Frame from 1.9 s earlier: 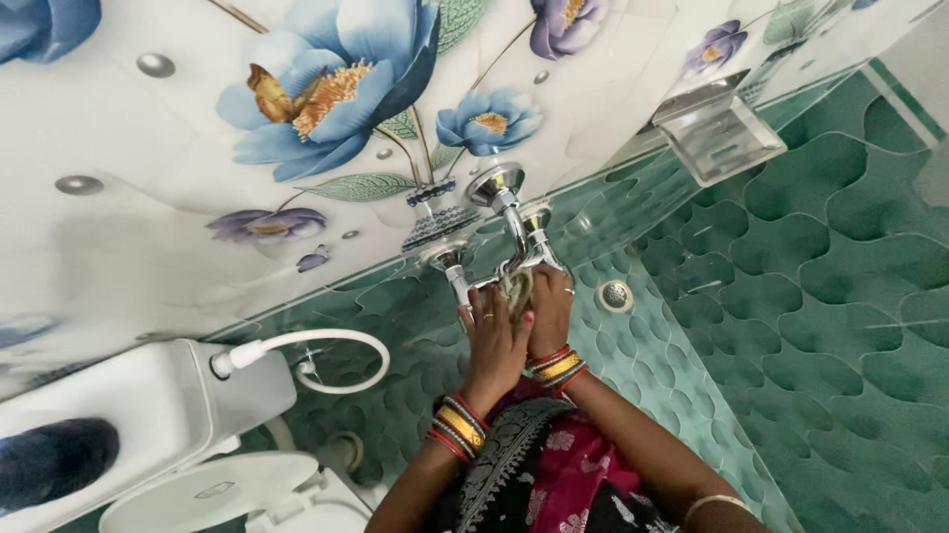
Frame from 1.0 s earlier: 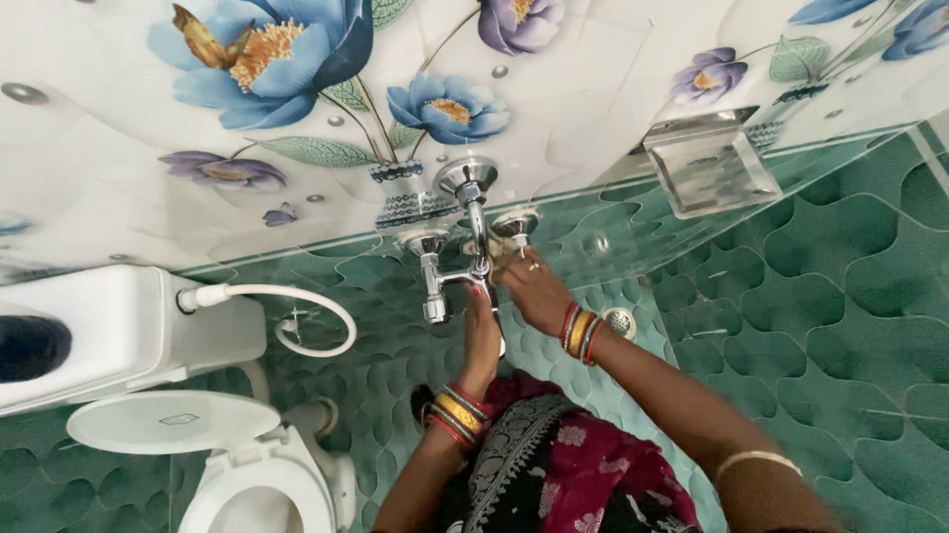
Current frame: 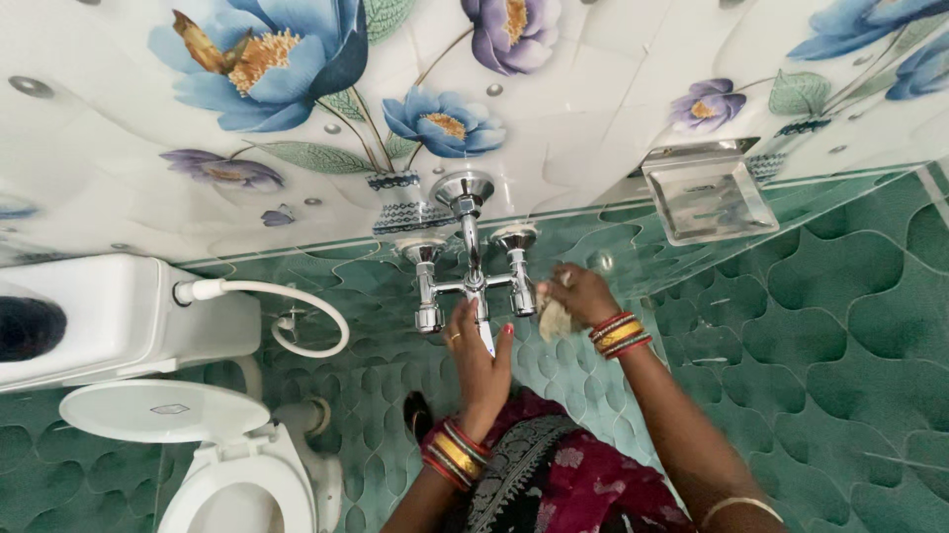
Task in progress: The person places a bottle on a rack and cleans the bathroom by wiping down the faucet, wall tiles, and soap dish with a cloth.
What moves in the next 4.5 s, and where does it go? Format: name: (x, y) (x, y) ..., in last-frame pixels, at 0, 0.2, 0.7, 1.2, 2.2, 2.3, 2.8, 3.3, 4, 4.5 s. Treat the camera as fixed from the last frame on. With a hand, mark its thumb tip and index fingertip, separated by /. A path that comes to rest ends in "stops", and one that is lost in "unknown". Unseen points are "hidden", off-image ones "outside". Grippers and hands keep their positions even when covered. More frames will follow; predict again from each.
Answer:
beige cleaning cloth: (555, 315) (596, 349) (561, 333) (535, 252) (530, 247) (513, 245) (539, 255) (503, 238) (534, 287) (482, 323)
left hand: (507, 323)/(476, 297) (523, 306)/(523, 270) (523, 281)/(527, 269) (511, 306)/(514, 302) (528, 330)/(515, 310) (534, 326)/(516, 302) (543, 322)/(510, 296) (505, 294)/(501, 270) (533, 330)/(512, 298) (440, 328)/(464, 313)
right hand: (550, 275)/(557, 268) (560, 313)/(559, 312) (544, 293)/(537, 295) (561, 231)/(557, 223) (511, 281)/(506, 259) (510, 271)/(499, 247) (523, 275)/(525, 259) (509, 280)/(488, 262) (528, 287)/(519, 294) (494, 338)/(475, 318)

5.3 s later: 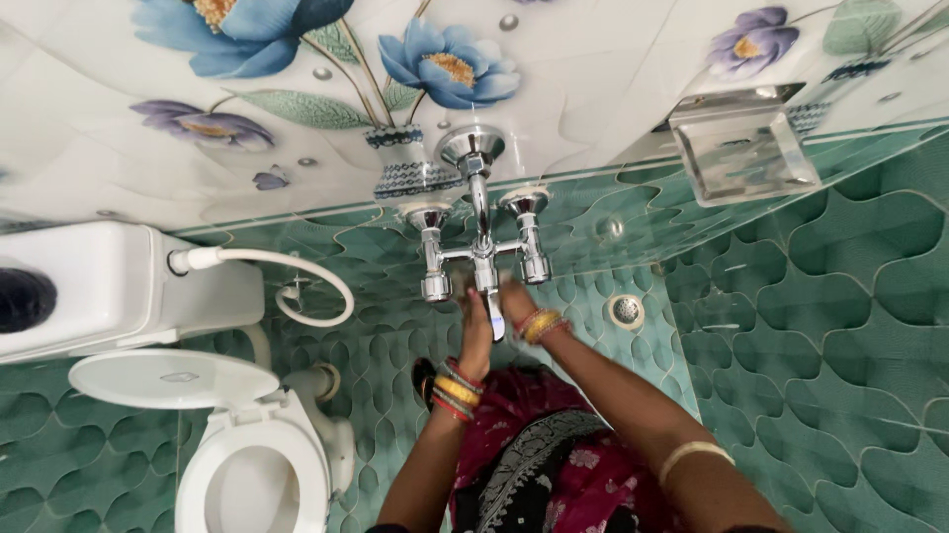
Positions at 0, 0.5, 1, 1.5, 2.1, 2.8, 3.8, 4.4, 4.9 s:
beige cleaning cloth: (477, 281) (499, 308) (492, 256) (494, 215) (474, 134) (524, 141) (512, 117) (356, 29) outside
left hand: (472, 295)/(472, 286) (446, 301)/(461, 275) (445, 281)/(474, 265) (453, 252)/(457, 206) (472, 200)/(472, 171) (429, 185)/(429, 167) (446, 209)/(433, 179) (335, 95)/(315, 56) (377, 94)/(358, 46)
right hand: (494, 292)/(492, 281) (515, 316)/(505, 295) (471, 294)/(465, 277) (495, 237)/(500, 207) (474, 180)/(463, 150) (513, 169)/(511, 157) (544, 121)/(550, 76) (390, 55)/(378, 0) (351, 30)/(360, 6)

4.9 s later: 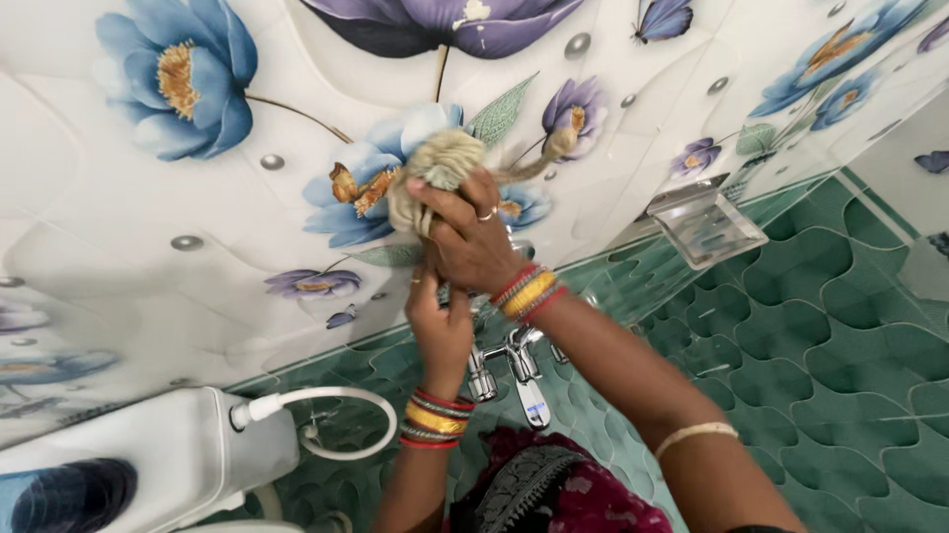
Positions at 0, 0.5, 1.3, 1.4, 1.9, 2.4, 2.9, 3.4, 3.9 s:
beige cleaning cloth: (440, 175) (422, 222) (280, 76) outside (439, 160) (607, 235) (636, 261) (682, 259) (753, 256)
left hand: (464, 279)/(449, 249) (439, 283)/(374, 246) (424, 289)/(345, 243) (429, 282)/(352, 240) (483, 281)/(424, 230) (500, 274)/(444, 228) (622, 276)/(562, 233) (714, 274)/(668, 252) (666, 266)/(703, 247)
right hand: (436, 236)/(442, 221) (445, 257)/(415, 236) (369, 149)/(328, 106) (469, 54)/(457, 17) (442, 197)/(454, 154) (592, 239)/(648, 225) (631, 264)/(647, 252) (654, 276)/(665, 261) (765, 291)/(739, 264)

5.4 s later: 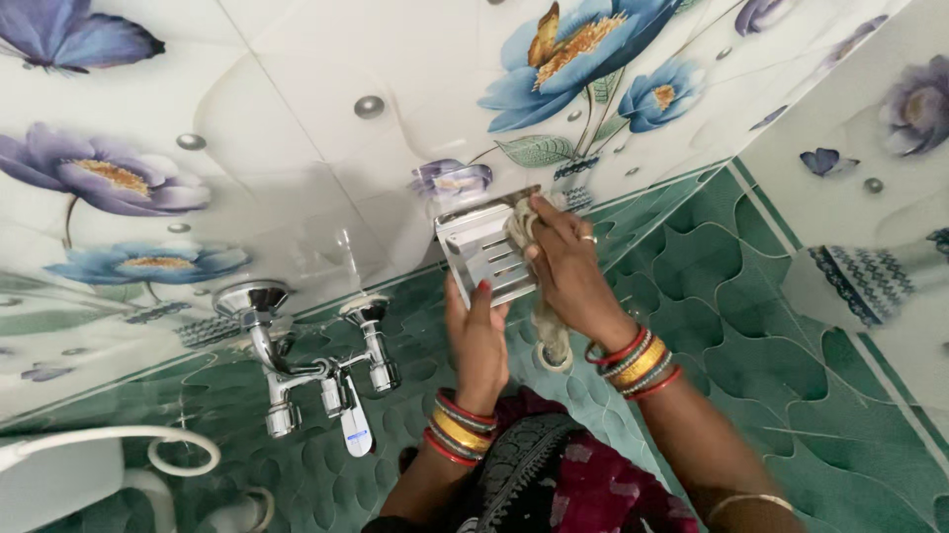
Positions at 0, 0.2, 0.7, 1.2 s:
beige cleaning cloth: (529, 244) (540, 285) (417, 249) (382, 251)
left hand: (485, 284)/(470, 257) (479, 300)/(456, 258) (430, 299)/(390, 250) (432, 305)/(391, 245)
right hand: (529, 258)/(527, 231) (531, 252)/(550, 249) (444, 259)/(427, 250) (424, 250)/(406, 239)

